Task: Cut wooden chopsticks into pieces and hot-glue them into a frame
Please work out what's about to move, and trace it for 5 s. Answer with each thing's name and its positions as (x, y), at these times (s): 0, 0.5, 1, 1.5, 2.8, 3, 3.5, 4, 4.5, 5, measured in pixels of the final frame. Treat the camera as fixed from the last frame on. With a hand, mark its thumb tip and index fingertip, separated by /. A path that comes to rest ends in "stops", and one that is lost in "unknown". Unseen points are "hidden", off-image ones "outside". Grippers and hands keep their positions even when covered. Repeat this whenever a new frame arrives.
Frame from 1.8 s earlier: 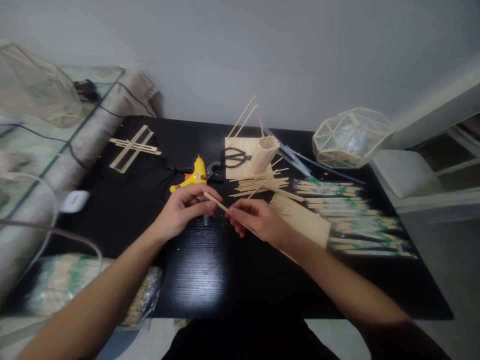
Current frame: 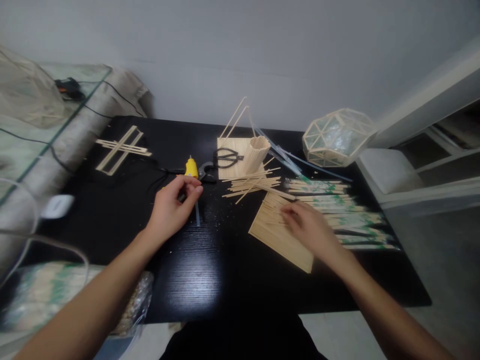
yellow hot glue gun: (191, 169) (191, 169) (191, 169) (191, 169) (191, 169) (191, 169) (190, 175) (192, 176) (192, 176) (195, 185)
left hand: (201, 188)/(200, 186) (180, 194)/(181, 178) (185, 193)/(182, 178) (186, 193)/(183, 178) (181, 196)/(189, 178) (183, 196)/(188, 179) (187, 193)/(182, 173) (190, 189)/(186, 176) (187, 189)/(185, 178) (200, 191)/(199, 202)
right hand: (287, 214)/(281, 215) (281, 206)/(275, 205) (246, 203)/(247, 203) (244, 200)/(238, 205) (227, 207)/(232, 204) (221, 219)/(227, 213) (226, 220)/(230, 211) (231, 216)/(227, 209) (231, 218)/(230, 207) (238, 218)/(245, 208)

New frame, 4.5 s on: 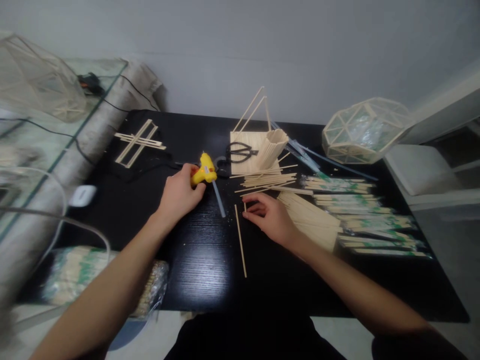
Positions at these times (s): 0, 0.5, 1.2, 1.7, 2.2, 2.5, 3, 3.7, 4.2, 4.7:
yellow hot glue gun: (205, 170) (205, 180) (220, 198) (220, 199) (220, 197) (219, 195) (218, 193) (217, 192) (206, 178) (210, 170)
short cut chopstick piece: (245, 207) (252, 203) (259, 206) (259, 207) (260, 208) (259, 208) (258, 210) (258, 210) (269, 200) (264, 201)
left hand: (200, 183)/(197, 172) (214, 186)/(212, 196) (222, 205)/(213, 218) (223, 206)/(210, 220) (223, 205)/(204, 220) (222, 204)/(203, 219) (222, 201)/(203, 217) (221, 199)/(205, 215) (214, 186)/(205, 193) (202, 186)/(203, 170)
right hand: (243, 213)/(243, 203) (251, 214)/(258, 204) (258, 218)/(269, 201) (257, 220)/(268, 203) (257, 221)/(268, 205) (258, 222)/(268, 205) (257, 222)/(267, 206) (257, 223)/(267, 205) (266, 210)/(279, 192) (262, 210)/(273, 193)

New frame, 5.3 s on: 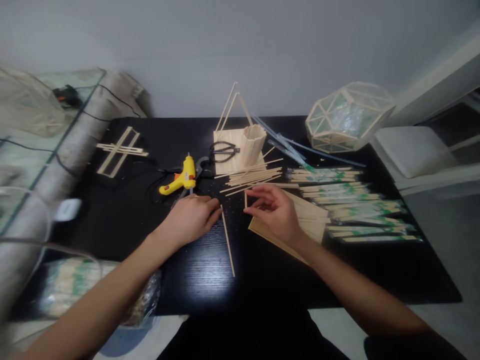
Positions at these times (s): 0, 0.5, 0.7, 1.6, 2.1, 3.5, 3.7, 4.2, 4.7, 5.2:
long wooden chopstick: (228, 241) (208, 240) (219, 242) (235, 238) (235, 239) stops
short cut chopstick piece: (246, 200) (244, 202) (244, 204) (241, 210) stops
left hand: (222, 210)/(212, 216) (220, 214)/(216, 218) (229, 215)/(225, 220) (244, 213)/(237, 218) stops
right hand: (243, 209)/(254, 191) (242, 210)/(248, 195) (241, 212)/(246, 197) (240, 217)/(242, 203) (240, 218)/(241, 203) (238, 223)/(239, 205) stops

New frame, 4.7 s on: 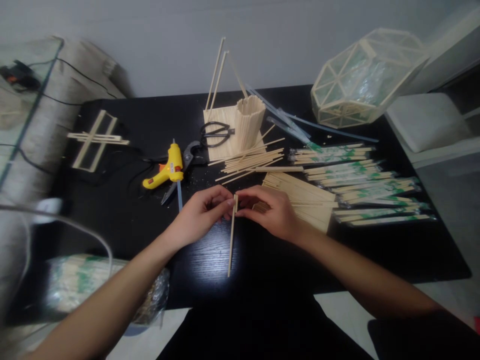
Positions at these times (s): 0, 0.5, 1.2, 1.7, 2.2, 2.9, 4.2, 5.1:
long wooden chopstick: (232, 236) (232, 237) (232, 239) (233, 224) (232, 215) (231, 206) stops
short cut chopstick piece: (237, 203) (237, 203) (237, 205) (228, 192) (210, 223) (211, 220) (208, 217) (207, 218)
left hand: (241, 202)/(234, 207) (240, 203)/(234, 207) (242, 203)/(235, 209) (229, 190)/(226, 196) (195, 189)/(196, 192) (206, 215)/(206, 218) (203, 217)/(207, 223) (201, 216)/(208, 226)
right hand: (235, 215)/(235, 197) (235, 215)/(235, 198) (235, 216)/(234, 199) (224, 221)/(230, 213) (228, 216)/(225, 220) (228, 207)/(224, 212) (227, 225)/(214, 219) (228, 226)/(213, 219)

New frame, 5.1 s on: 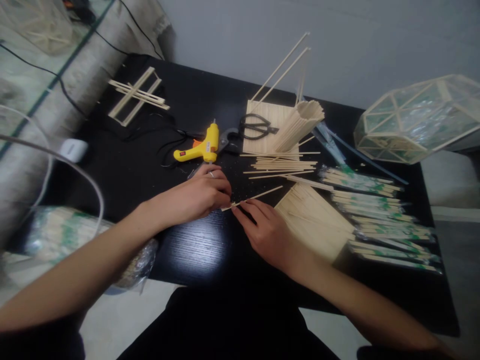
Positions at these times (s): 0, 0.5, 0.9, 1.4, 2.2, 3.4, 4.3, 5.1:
left hand: (225, 201)/(228, 213) (221, 201)/(226, 213) (220, 202)/(224, 213) (226, 209)/(224, 213) (227, 206)/(223, 215) (224, 211)/(228, 208) (227, 203)/(220, 209) (227, 206)/(222, 211)
right hand: (246, 219)/(232, 209) (245, 219)/(232, 208) (244, 219)/(232, 208) (244, 219)/(232, 209) (244, 219)/(234, 208) (235, 206)/(234, 203) stops

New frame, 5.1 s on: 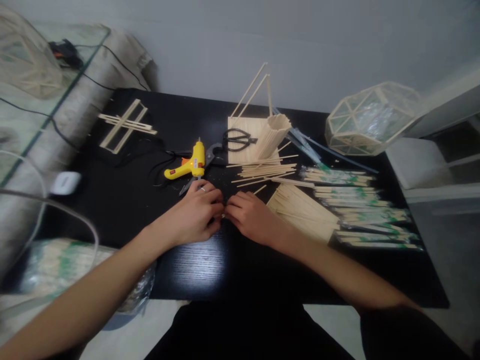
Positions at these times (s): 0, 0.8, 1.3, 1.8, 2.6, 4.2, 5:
short cut chopstick piece: hidden (223, 216) (223, 216) (223, 216) (221, 214) (242, 164) (241, 168)
left hand: (219, 215)/(215, 221) (206, 178)/(205, 183) (199, 171)/(197, 176) (185, 180)/(189, 161) (187, 174)/(188, 160) (198, 177)/(193, 193) unknown
right hand: (226, 213)/(226, 217) outside unknown

